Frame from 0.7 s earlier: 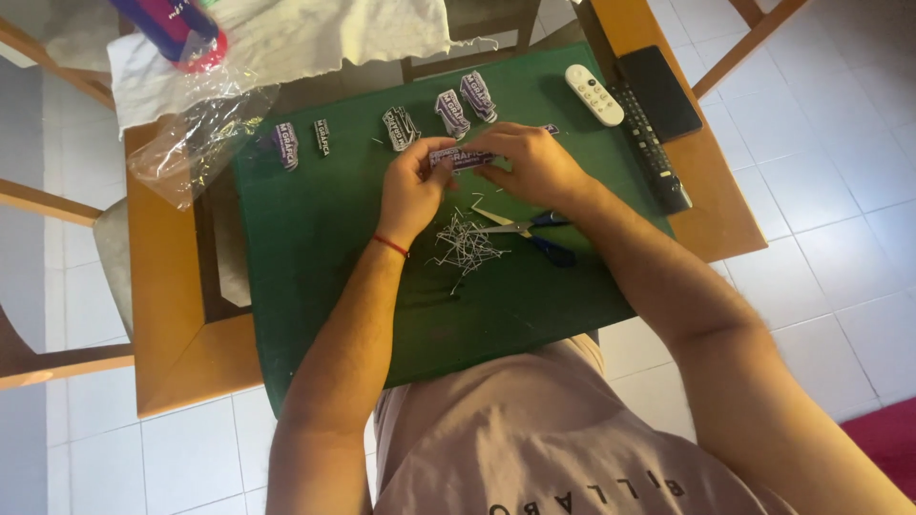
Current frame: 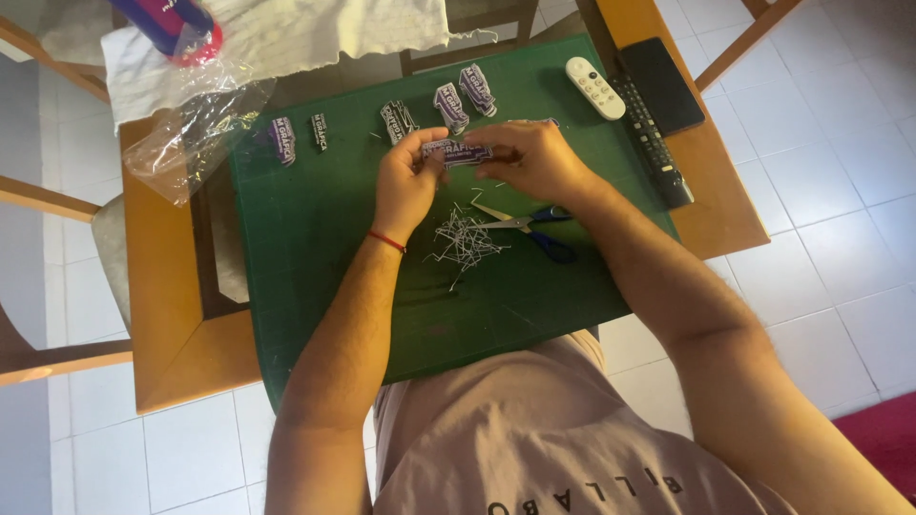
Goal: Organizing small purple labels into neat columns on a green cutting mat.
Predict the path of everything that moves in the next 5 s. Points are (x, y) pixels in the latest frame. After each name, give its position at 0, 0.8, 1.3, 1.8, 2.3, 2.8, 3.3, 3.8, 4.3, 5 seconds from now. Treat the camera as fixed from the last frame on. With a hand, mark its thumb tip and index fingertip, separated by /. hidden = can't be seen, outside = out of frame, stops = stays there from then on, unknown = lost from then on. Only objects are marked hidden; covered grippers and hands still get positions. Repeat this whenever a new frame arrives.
purple label with white lettering: (457, 152) (453, 151) (461, 153) (464, 155) (451, 158) (476, 85) (473, 85) hidden hidden hidden
purple label with white lettering: (547, 123) (547, 123) (547, 123) (547, 123) (547, 123) (547, 123) (547, 123) (530, 115) (537, 129) (544, 131)
left hand: (438, 155)/(446, 135) (444, 154)/(456, 133) (448, 148)/(466, 131) (453, 156)/(463, 137) (445, 157)/(443, 139) (438, 148)/(437, 143) (436, 150)/(437, 143) (446, 151)/(442, 145) stops
right hand: (479, 170)/(468, 138) (470, 172)/(468, 156) (480, 159)/(478, 152) (476, 159)/(472, 154) (484, 169)/(473, 166) (495, 70)/(492, 83) (502, 85)/(491, 83) (550, 126)/(539, 107) (524, 133)/(520, 111) (529, 142)/(510, 119)

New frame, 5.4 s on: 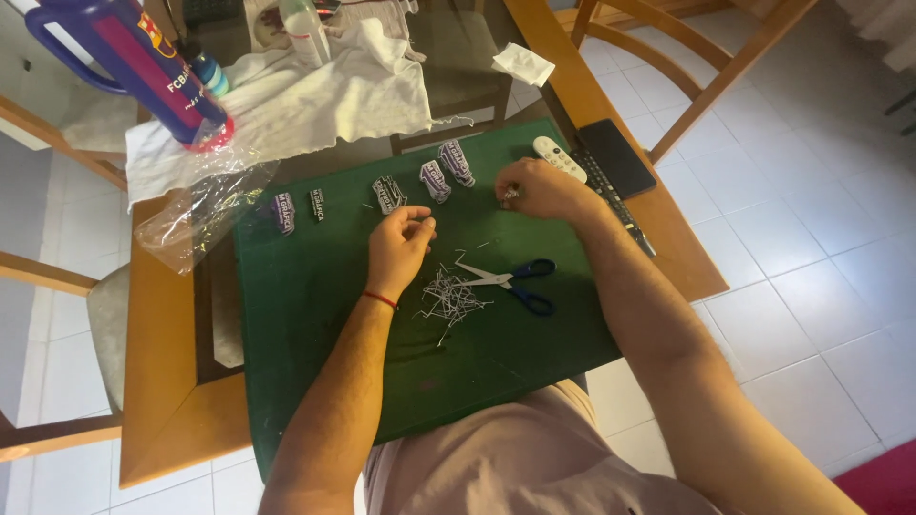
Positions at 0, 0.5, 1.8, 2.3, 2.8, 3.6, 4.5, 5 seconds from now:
purple label with white lettering: (511, 193) (464, 230) (441, 211) (450, 158) hidden hidden hidden hidden
stack of purple labels: (457, 163) (457, 163) (457, 163) (457, 163) (457, 163) (454, 173) (472, 180) (473, 174)
left hand: (432, 222)/(431, 217) (446, 224)/(440, 216) (421, 208)/(427, 215) (421, 213)/(423, 213) (424, 214)/(425, 213) (428, 218)/(427, 215) (431, 219)/(428, 217) (416, 213)/(413, 209)
right hand: (504, 206)/(502, 197) (455, 229)/(437, 204) (449, 202)/(445, 193) (461, 144)/(462, 139) (464, 205)/(433, 127) (467, 201)/(435, 160) (465, 193)/(453, 139) (467, 198)/(487, 148)

